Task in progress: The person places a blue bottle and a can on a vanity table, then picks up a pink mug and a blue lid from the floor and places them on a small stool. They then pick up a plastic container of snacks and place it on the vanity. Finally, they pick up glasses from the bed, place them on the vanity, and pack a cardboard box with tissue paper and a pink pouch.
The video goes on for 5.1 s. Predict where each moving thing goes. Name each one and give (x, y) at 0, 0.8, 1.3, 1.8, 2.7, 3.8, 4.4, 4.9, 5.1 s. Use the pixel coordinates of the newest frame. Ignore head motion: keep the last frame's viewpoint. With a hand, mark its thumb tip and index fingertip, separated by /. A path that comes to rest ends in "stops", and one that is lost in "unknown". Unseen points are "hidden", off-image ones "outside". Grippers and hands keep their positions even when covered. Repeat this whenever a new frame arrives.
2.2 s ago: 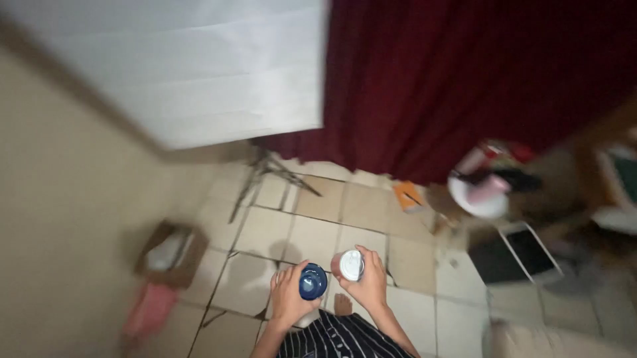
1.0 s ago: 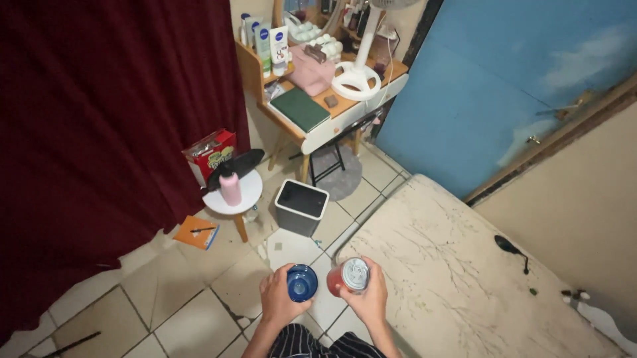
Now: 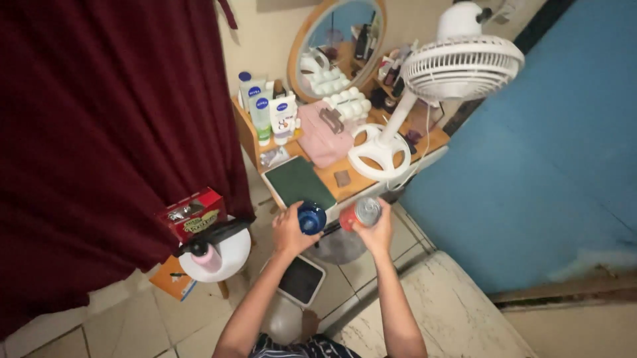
dark blue cup: (311, 218) (308, 179) (310, 176) (310, 177) stops
red drink can: (360, 214) (339, 169) (334, 168) (336, 171) stops
left hand: (318, 236)/(301, 203) (320, 190)/(298, 168) (320, 188)/(299, 165) (321, 188)/(299, 165) (368, 255)/(375, 227) outside outside outside outside
right hand: (348, 222)/(378, 198) (333, 172)/(348, 150) (328, 171)/(343, 149) (330, 175)/(345, 153) (369, 255)/(386, 233) outside outside outside outside

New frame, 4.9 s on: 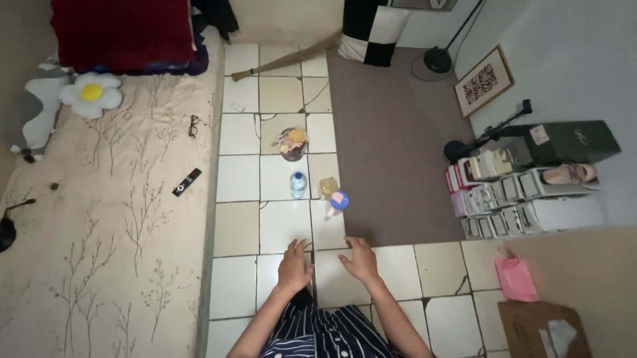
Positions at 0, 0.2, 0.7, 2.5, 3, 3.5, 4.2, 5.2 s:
clear water bottle with blue cap: (298, 185) (298, 185) (298, 185) (332, 226) (343, 279) outside outside outside
pink tumbler with blue lid: (336, 204) (336, 204) (336, 204) hidden (362, 354) outside outside outside
left hand: (310, 268)/(304, 241) (308, 242)/(300, 215) (302, 195)/(291, 178) (339, 215)/(339, 216) (345, 281)/(350, 280) outside outside outside
right hand: (341, 257)/(344, 238) (340, 236)/(347, 223) (313, 217)/(326, 212) unknown

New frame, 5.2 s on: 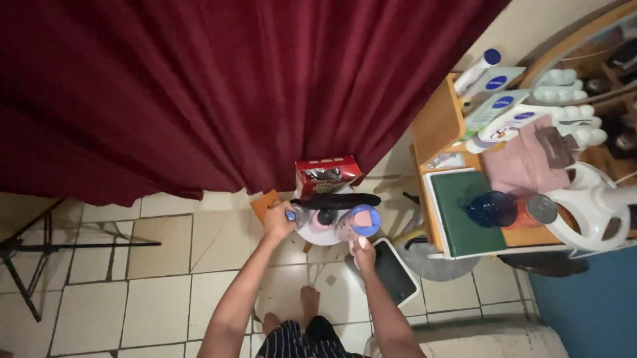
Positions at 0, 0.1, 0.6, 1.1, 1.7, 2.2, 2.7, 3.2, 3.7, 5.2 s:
clear water bottle with blue cap: (296, 216) (297, 213) (301, 212) (307, 208) (309, 205) (308, 204) (308, 204) hidden hidden hidden
pink tumbler with blue lid: (359, 222) (358, 219) (353, 210) (352, 211) (352, 214) (352, 213) (352, 213) hidden hidden hidden
left hand: (294, 222)/(293, 212) (295, 215)/(295, 207) (303, 212)/(299, 203) (309, 208)/(305, 200) (315, 205)/(312, 192) (317, 220)/(295, 195) (243, 337)/(220, 318) outside outside outside
right hand: (355, 233)/(358, 235) (354, 229)/(358, 232) (348, 220)/(352, 221) (347, 222)/(352, 223) (346, 225)/(352, 227) (345, 225)/(356, 233) (297, 253)/(297, 247) outside outside outside

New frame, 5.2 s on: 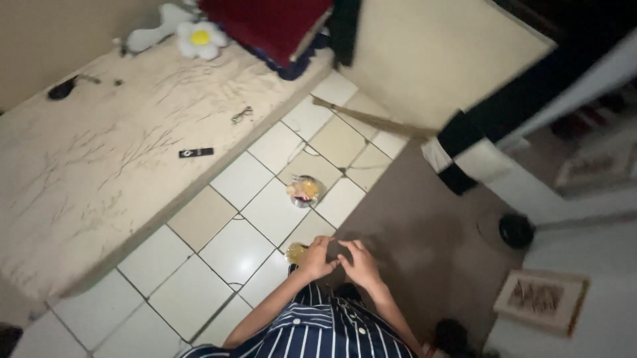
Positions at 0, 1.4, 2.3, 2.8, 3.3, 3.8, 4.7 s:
clear plastic snack container: (297, 254) (287, 256) (289, 202) (289, 179) (290, 178) (291, 186) (291, 240)
metal bowl of wrapped snacks: (304, 191) (304, 191) (304, 191) (304, 191) (299, 187) (302, 195) (310, 235)
left hand: (337, 263)/(333, 239) (297, 259)/(269, 259) (301, 205)/(275, 201) (301, 184)/(277, 181) (271, 183)/(272, 183) (277, 186)/(285, 192) (271, 269)/(289, 245)
right hand: (339, 256)/(338, 242) (303, 253)/(279, 243) (304, 164)/(304, 159) (303, 163)/(299, 165) (297, 165)/(297, 170) (301, 180)/(300, 185) (302, 218)/(287, 214)

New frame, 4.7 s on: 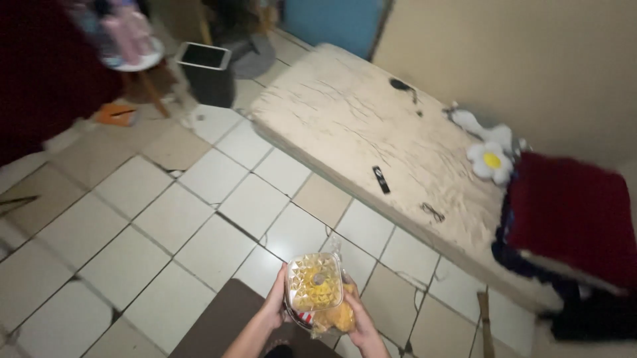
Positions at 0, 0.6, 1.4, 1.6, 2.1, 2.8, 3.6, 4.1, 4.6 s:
clear plastic snack container: (315, 281) (253, 245) (262, 80) (252, 51) outside outside outside outside outside
metal bowl of wrapped snacks: (320, 309) (291, 278) (289, 165) (282, 146) (277, 103) (289, 65) (298, 20) outside outside
left hand: (282, 264)/(308, 282) (201, 243)/(240, 254) (222, 55)/(244, 92) (216, 24)/(236, 61) outside outside outside outside outside
right hand: (341, 290)/(341, 273) (285, 252)/(282, 238) (286, 88)/(282, 103) (275, 61)/(272, 76) (269, 13)/(264, 20) outside outside outside outside

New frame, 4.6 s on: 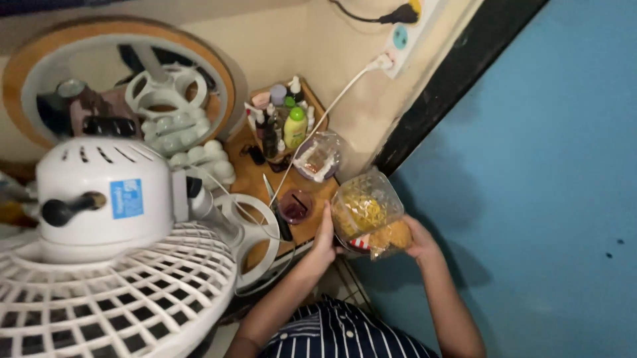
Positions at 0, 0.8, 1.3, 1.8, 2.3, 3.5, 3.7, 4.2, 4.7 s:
clear plastic snack container: (365, 204) (348, 185) (347, 185) (348, 183) (344, 182) (345, 179) stops
metal bowl of wrapped snacks: (369, 234) (359, 212) (358, 210) (360, 207) (355, 205) stops
left hand: (327, 195)/(338, 212) (310, 190)/(323, 204) (312, 185)/(325, 198) (312, 184)/(318, 192) (314, 198)/(315, 201) (316, 194)/(315, 193) (317, 187)/(316, 188) (321, 182)/(320, 190) (319, 183)/(323, 188)
right hand: (391, 208)/(384, 215) (372, 185)/(363, 191) (368, 184)/(360, 190) (368, 180)/(359, 186) (365, 179)/(357, 185) (367, 180)/(357, 186) (367, 181)/(357, 186) (367, 187)/(358, 192) (369, 186)/(357, 192)

